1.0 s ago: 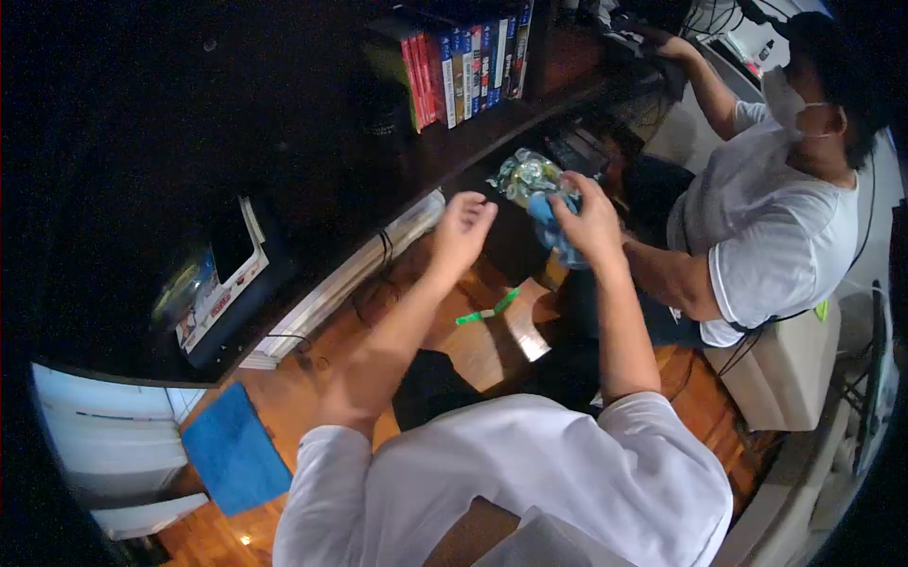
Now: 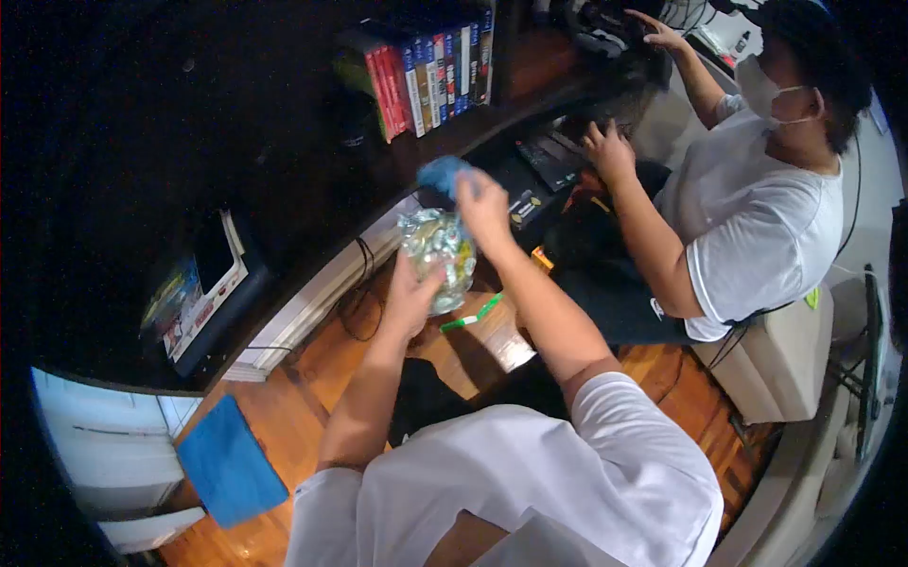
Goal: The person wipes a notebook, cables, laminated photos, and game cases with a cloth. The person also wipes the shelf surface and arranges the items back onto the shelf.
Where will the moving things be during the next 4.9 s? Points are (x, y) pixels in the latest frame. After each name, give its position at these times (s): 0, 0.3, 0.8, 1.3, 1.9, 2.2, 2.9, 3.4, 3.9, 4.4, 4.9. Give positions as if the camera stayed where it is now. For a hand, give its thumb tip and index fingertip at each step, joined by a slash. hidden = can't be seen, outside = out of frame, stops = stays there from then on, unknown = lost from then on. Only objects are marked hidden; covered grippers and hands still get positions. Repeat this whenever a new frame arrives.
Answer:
blue cleaning cloth: (444, 177) (430, 214) (483, 223) (443, 244) (442, 201) (458, 135) (402, 165) (394, 217) (414, 243) (400, 307) (431, 150)
clear plastic bag of tape rolls: (437, 255) (403, 207) (425, 246) (399, 245) (370, 191) (366, 163) (280, 191) (277, 198) (277, 198) (277, 198) (287, 184)
left hand: (442, 267)/(423, 232) (434, 242)/(419, 213) (409, 236)/(415, 221) (362, 244)/(374, 232) (359, 241)/(296, 232) (359, 195)/(302, 137) (311, 204)/(235, 189) (384, 246)/(373, 217) (394, 276)/(386, 244) (385, 315)/(385, 283) (314, 197)/(271, 162)
right hand: (465, 177)/(468, 173) (456, 224)/(451, 189) (463, 233)/(449, 217) (424, 253)/(410, 247) (401, 202)/(403, 183) (411, 147)/(419, 125) (416, 163)/(417, 129) outside (439, 3)/outside (467, 304)/(453, 272) (436, 172)/(429, 145)

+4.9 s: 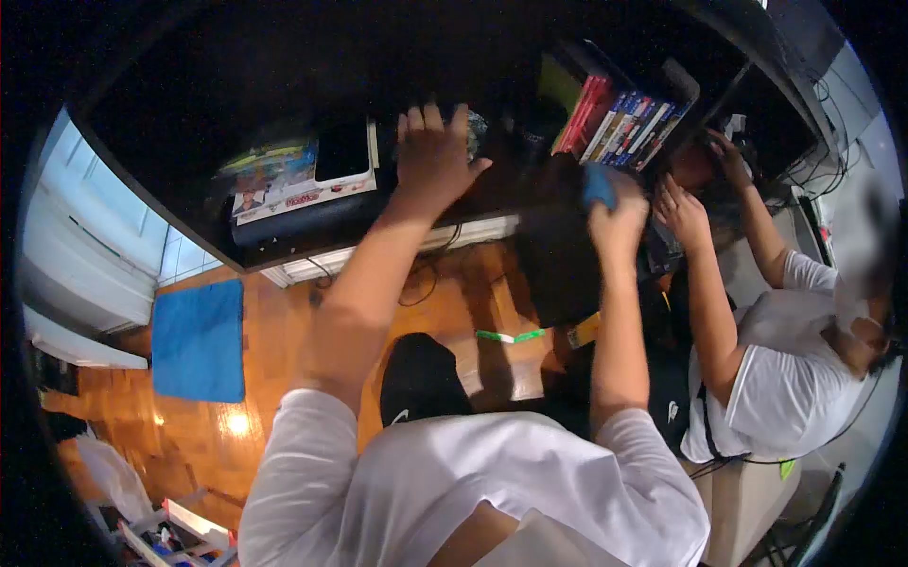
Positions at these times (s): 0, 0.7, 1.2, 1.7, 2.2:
blue cleaning cloth: (597, 187) (540, 204) (629, 175) (511, 196) (581, 353)
clear plastic bag of tape rolls: (470, 136) (489, 113) (501, 107) (495, 103) (513, 156)
left hand: (485, 164)/(465, 108) (489, 148)/(461, 88) (504, 140)/(482, 92) (502, 135)/(465, 79) (595, 350)/(591, 318)
right hand: (591, 208)/(598, 182) (559, 209)/(560, 195) (621, 183)/(634, 173) (511, 217)/(519, 197) (604, 334)/(587, 324)

